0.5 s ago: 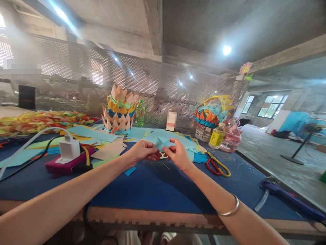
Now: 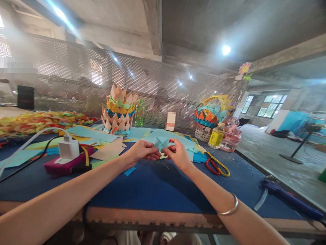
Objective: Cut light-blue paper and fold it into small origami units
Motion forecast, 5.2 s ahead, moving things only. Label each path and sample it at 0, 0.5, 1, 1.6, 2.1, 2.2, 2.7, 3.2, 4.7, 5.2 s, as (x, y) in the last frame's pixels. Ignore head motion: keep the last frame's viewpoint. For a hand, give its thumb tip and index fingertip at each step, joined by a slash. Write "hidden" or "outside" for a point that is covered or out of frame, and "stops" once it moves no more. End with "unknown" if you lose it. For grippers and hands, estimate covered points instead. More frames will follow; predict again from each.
right hand: (162, 149)/(167, 143) (162, 150)/(167, 141) (162, 151)/(167, 142) (162, 151)/(168, 141) (161, 152)/(167, 142) (161, 152)/(167, 142) (161, 153)/(165, 143) (164, 150)/(167, 142) (168, 146)/(164, 143) (171, 143)/(168, 141)

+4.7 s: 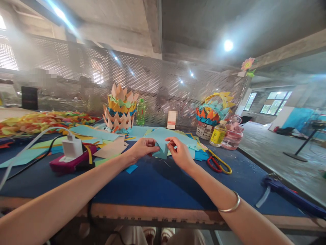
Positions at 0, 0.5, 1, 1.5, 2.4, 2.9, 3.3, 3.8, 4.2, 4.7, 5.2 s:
light-blue folded origami paper: (161, 147) (162, 145) (161, 145) (162, 143) (162, 142) (163, 143) (162, 142) (162, 141) stops
right hand: (169, 144)/(165, 141) (172, 141)/(169, 139) (162, 151)/(161, 146) (165, 148)/(163, 148) (167, 143)/(164, 141) (164, 149)/(162, 145) stops

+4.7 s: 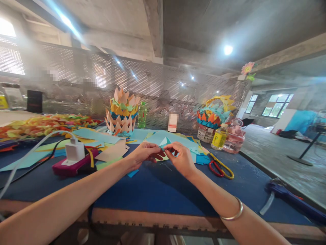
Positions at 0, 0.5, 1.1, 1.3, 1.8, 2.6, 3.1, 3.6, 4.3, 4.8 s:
right hand: (167, 151)/(164, 150) (167, 150)/(164, 150) (167, 150)/(163, 148) (167, 150)/(162, 148) (166, 150)/(161, 149) (166, 151)/(161, 150) (171, 144)/(175, 139) (163, 149)/(164, 154) (164, 151)/(165, 154) (164, 151)/(167, 157)

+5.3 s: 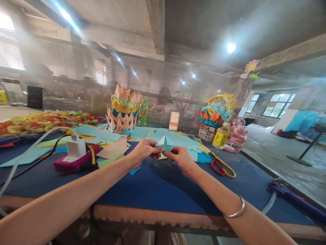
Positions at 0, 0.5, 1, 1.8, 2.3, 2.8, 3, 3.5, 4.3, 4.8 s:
right hand: (163, 152)/(166, 156) (168, 147)/(168, 149) (169, 146)/(174, 140) (169, 149)/(166, 142) (168, 149)/(168, 149) (169, 148)/(166, 147) (169, 148)/(164, 146) (168, 149)/(162, 147) stops

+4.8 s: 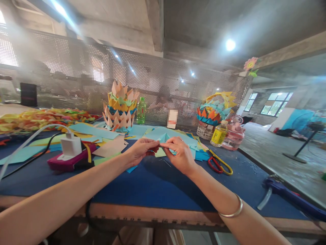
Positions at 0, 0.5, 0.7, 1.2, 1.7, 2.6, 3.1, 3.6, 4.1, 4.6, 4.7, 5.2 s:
right hand: (166, 147)/(158, 145) (169, 139)/(168, 146) (164, 143)/(166, 150) (164, 145)/(166, 151) (163, 146)/(168, 152) (163, 147)/(166, 152) stops

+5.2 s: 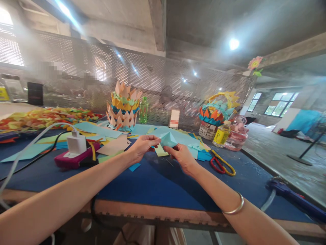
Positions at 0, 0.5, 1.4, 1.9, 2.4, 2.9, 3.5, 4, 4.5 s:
left hand: (163, 141)/(160, 145) (162, 139)/(159, 144) (166, 146)/(164, 149) (165, 146)/(161, 151) (165, 147)/(163, 152) (166, 146)/(163, 151) (165, 147)/(163, 151) (164, 146)/(163, 149) (162, 146)/(162, 149)
right hand: (165, 147)/(167, 151) (171, 146)/(170, 142) (170, 144)/(172, 139) (170, 144)/(167, 141) (166, 149)/(166, 146) (165, 149)/(165, 149) stops

